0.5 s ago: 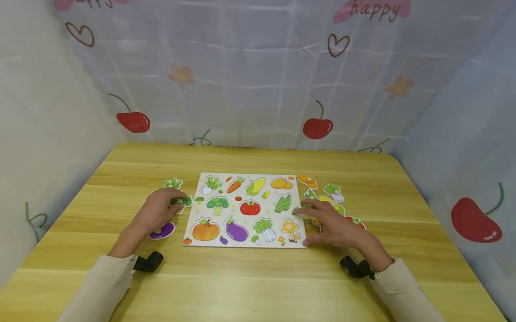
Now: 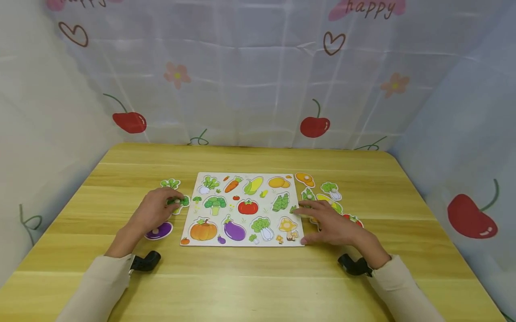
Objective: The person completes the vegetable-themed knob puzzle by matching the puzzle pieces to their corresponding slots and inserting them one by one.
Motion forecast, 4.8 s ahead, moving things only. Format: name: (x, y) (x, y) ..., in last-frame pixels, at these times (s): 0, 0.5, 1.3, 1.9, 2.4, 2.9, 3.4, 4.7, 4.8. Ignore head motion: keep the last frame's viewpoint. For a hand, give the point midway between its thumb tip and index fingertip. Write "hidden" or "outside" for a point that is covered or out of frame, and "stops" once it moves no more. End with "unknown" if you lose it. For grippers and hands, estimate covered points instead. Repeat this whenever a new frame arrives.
green broccoli puzzle piece: (179, 202) (179, 202) (180, 202) (190, 201) (204, 200) (214, 203) stops
left hand: (184, 202) (182, 203) (183, 203) (193, 202) (207, 201) (218, 203) (219, 204) (198, 205) (193, 206)

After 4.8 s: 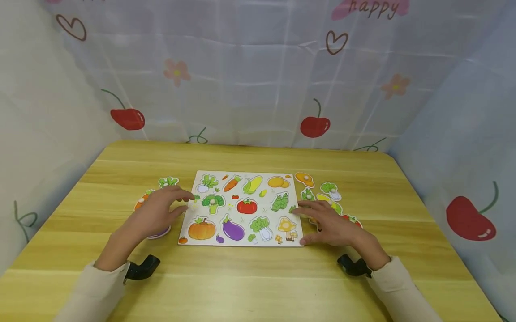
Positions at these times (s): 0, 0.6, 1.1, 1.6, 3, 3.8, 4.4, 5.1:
purple eggplant puzzle piece: (158, 233) (158, 233) (158, 233) (155, 228) (179, 220) (215, 224) (229, 229) (233, 231)
left hand: (191, 205) (160, 224) (151, 228) (155, 230) (180, 223) (217, 225) (231, 229) (234, 232)

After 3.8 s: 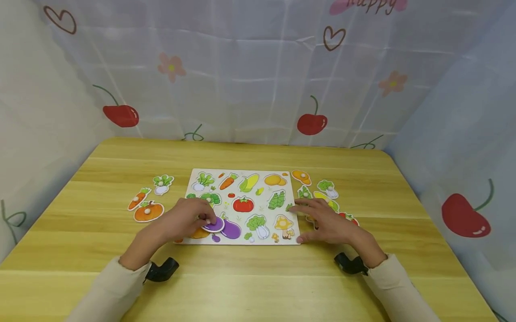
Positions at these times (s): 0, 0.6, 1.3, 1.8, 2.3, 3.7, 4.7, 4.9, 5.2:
purple eggplant puzzle piece: (211, 224) (225, 228) stops
left hand: (213, 224) (228, 228) (231, 230) (230, 230) (231, 231) (202, 216) (153, 211) stops

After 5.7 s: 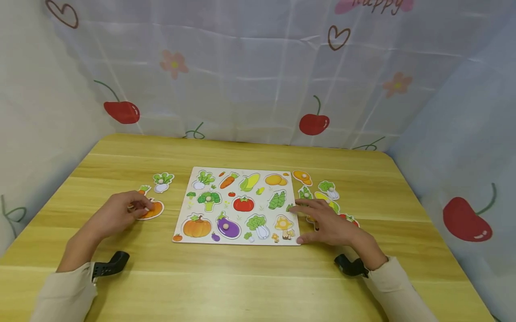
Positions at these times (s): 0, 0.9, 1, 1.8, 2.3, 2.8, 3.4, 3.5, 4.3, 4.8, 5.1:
orange pumpkin puzzle piece: (149, 209) (160, 209) (163, 210) (193, 224) (196, 227) stops
left hand: (151, 212) (162, 211) (166, 212) (196, 225) (200, 228) (200, 229) (191, 216) (187, 212) (153, 195) (139, 197) (138, 198)

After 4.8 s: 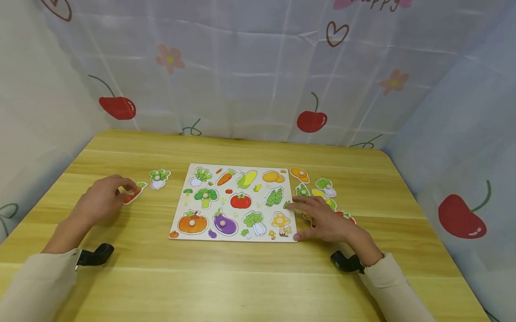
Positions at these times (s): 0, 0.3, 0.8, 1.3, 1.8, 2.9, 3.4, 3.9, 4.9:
orange carrot puzzle piece: (135, 193) (134, 193) (135, 193) (153, 186) (183, 181) (225, 178) stops
left hand: (135, 194) (134, 195) (135, 195) (155, 189) (185, 183) (228, 178) (228, 178) (222, 176) (183, 174)

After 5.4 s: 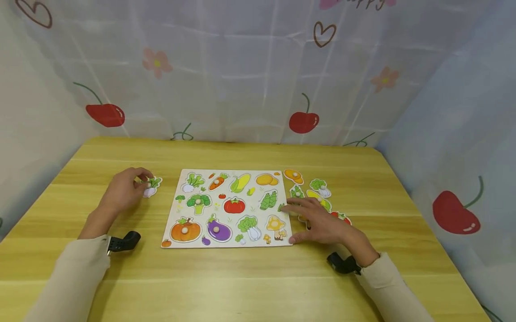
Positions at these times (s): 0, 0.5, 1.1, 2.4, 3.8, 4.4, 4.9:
white radish puzzle piece with green leaves: (152, 185) (151, 186) (159, 181) (191, 181) stops
left hand: (152, 182) (154, 185) (160, 182) (189, 180) (192, 182) (165, 185) (171, 211)

